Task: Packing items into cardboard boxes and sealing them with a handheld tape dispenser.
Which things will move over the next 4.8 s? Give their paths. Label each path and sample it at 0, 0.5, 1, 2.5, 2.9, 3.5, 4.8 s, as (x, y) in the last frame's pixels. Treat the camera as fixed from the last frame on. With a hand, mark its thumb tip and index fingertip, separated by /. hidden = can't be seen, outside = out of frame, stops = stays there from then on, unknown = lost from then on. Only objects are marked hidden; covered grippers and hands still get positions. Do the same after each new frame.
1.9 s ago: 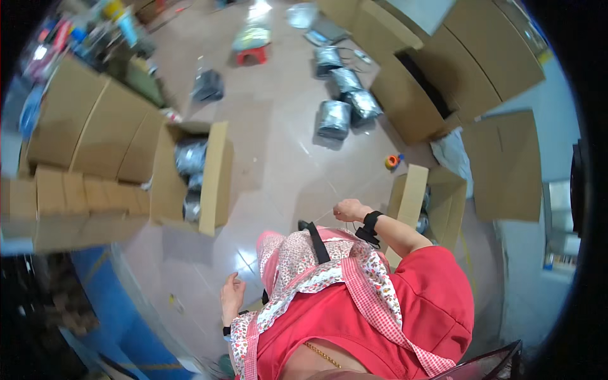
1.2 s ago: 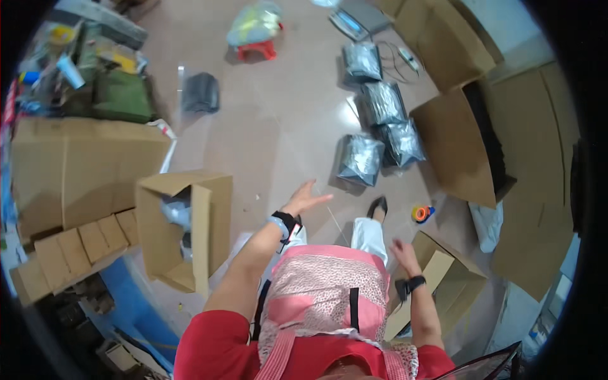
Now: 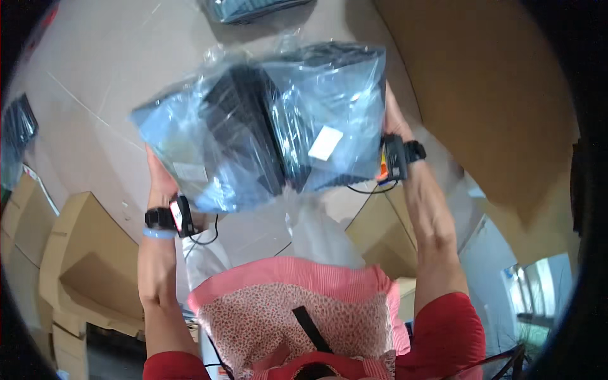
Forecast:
plastic bag of black stacked parts: (209, 142) (208, 237) (333, 339) (119, 309) (116, 289) (107, 290) (105, 289)
plastic bag of black stacked parts: (328, 114) (360, 284) (342, 333) (75, 313) (77, 288) (78, 307) (69, 283)
left hand: (145, 138)/(172, 129) (125, 278)/(171, 259) (356, 378)/(350, 348) (132, 336)/(126, 325) (115, 306)/(112, 293) (106, 303)/(109, 295) (112, 298)/(114, 296)
right hand: (383, 66)/(354, 69) (416, 293)/(402, 275) (354, 354)/(351, 342) (55, 325)/(58, 309) (52, 289)/(58, 274) (77, 310)/(57, 299) (56, 294)/(44, 271)

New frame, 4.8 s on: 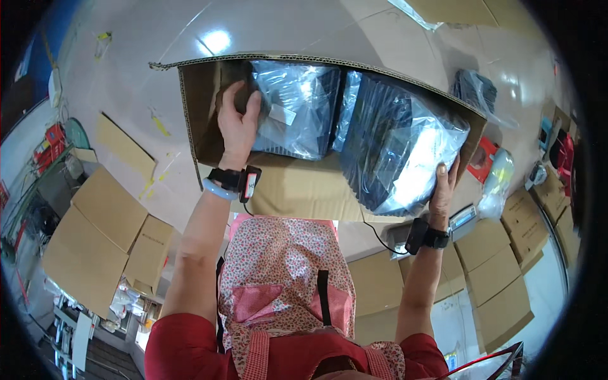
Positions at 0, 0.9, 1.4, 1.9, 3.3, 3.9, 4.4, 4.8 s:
plastic bag of black stacked parts: (404, 147) hidden hidden hidden hidden hidden hidden (231, 228)
plastic bag of black stacked parts: hidden hidden hidden (292, 85) (323, 89) (286, 115) (323, 103) (372, 133)
right hand: (441, 164)/(452, 146) (341, 301)/(341, 262) (245, 130)/(240, 121) (294, 102)/(300, 100) (257, 72)/(257, 72) (281, 116)/(296, 113) (387, 174)/(404, 176) (436, 178)/(445, 184)

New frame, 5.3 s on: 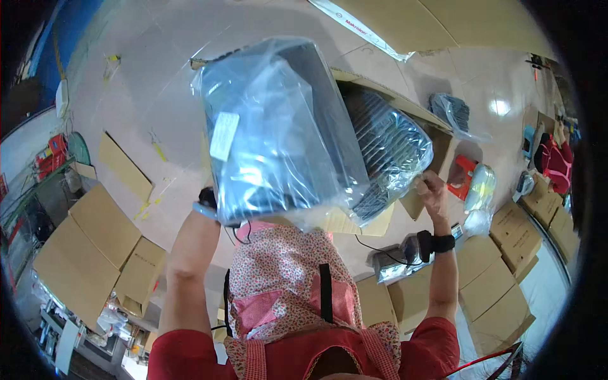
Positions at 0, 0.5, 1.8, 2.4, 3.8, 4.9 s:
plastic bag of black stacked parts: (275, 133) (267, 175) (233, 129) (235, 136) (262, 94) hidden
plastic bag of black stacked parts: (385, 152) (376, 151) (376, 151) (376, 151) (382, 150) (257, 103)
left hand: (245, 140)/(249, 137) (218, 142)/(224, 138) (214, 150)/(194, 114) (253, 109)/(255, 105) (282, 112)/(269, 107) (230, 119)/(211, 104)
right hand: (419, 183)/(420, 181) (301, 181)/(324, 129) (307, 118)/(307, 103) (303, 111)/(301, 113) (386, 155)/(396, 134) (294, 110)/(307, 104)

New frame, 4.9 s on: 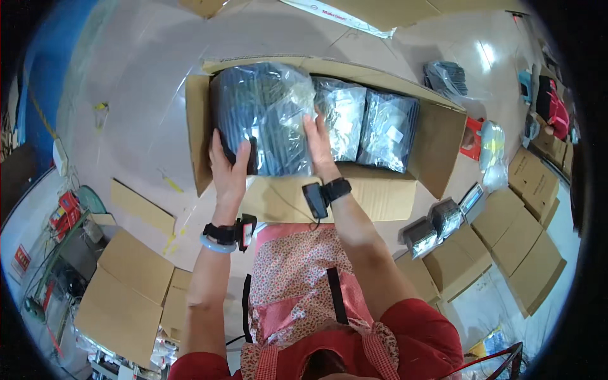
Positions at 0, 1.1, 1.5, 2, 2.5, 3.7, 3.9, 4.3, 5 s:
plastic bag of black stacked parts: (339, 119) (346, 126) (369, 135) (344, 120) (335, 121) (346, 123) stops
plastic bag of black stacked parts: (263, 119) (260, 123) (290, 129) (267, 120) (265, 120) hidden hidden (274, 118) (273, 120)
left hand: (242, 144)/(218, 132) (303, 101)/(300, 92) (283, 136)/(287, 127) (271, 107)/(231, 80) (275, 108)/(230, 84) unknown
right hand: (304, 119)/(313, 108) (330, 109)/(332, 100) (348, 124)/(351, 119) (330, 118)/(329, 104) (331, 113)/(337, 102) (394, 139)/(405, 129) (396, 140)/(407, 129) (392, 126)/(399, 112) (387, 125)/(393, 119)

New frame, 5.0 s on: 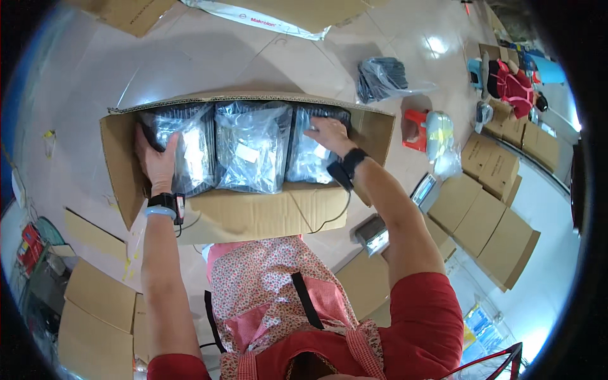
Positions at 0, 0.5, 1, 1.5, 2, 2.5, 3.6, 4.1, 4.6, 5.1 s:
plastic bag of black stacked parts: (252, 146) (252, 146) (252, 146) (252, 146) (250, 142) (255, 141) hidden (381, 288) hidden hidden
left hand: (180, 133)/(147, 121) (193, 133)/(154, 121) (200, 138)/(175, 111) (221, 168)/(229, 140) (208, 148)/(206, 118) (207, 147)/(206, 120) (328, 246)/(335, 236) (350, 286)/(350, 275) (400, 222)/(393, 207) (409, 203)/(401, 201)
right hand: (308, 133)/(316, 126) (320, 123)/(327, 114) (238, 165)/(226, 145) (248, 192)/(242, 175) (243, 122)/(244, 103) (253, 124)/(261, 119) (285, 307)/(287, 303) (315, 301)/(314, 296) (394, 246)/(392, 243) (404, 219)/(402, 219)

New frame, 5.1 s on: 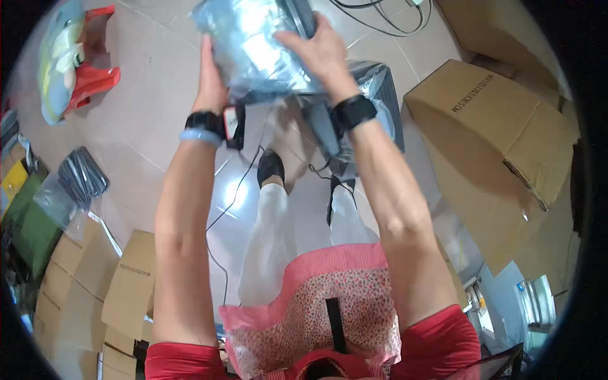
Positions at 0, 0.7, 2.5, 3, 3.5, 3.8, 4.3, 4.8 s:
plastic bag of black stacked parts: (258, 46) (281, 177) (450, 317) (443, 277) (447, 273) (449, 271) (447, 280) (447, 280)
plastic bag of black stacked parts: (371, 114) (371, 114) (406, 335) (404, 294) (432, 298) stops
open cardboard box: (419, 276) (419, 276) (419, 276) (419, 276) (419, 276) (419, 276) (405, 267) (411, 273)
left hand: (205, 39)/(232, 37) (240, 197)/(258, 186) (465, 318)/(459, 320) (468, 269)/(460, 263) (447, 277)/(460, 264) (450, 273)/(462, 262) (456, 273)/(455, 260) (448, 269)/(450, 252)
right hand: (276, 40)/(306, 19) (318, 183)/(326, 156) (394, 350)/(394, 341) (400, 307)/(401, 299) (429, 297)/(430, 299) (427, 298)/(428, 299) (402, 305)/(404, 305) (417, 318)/(426, 314)

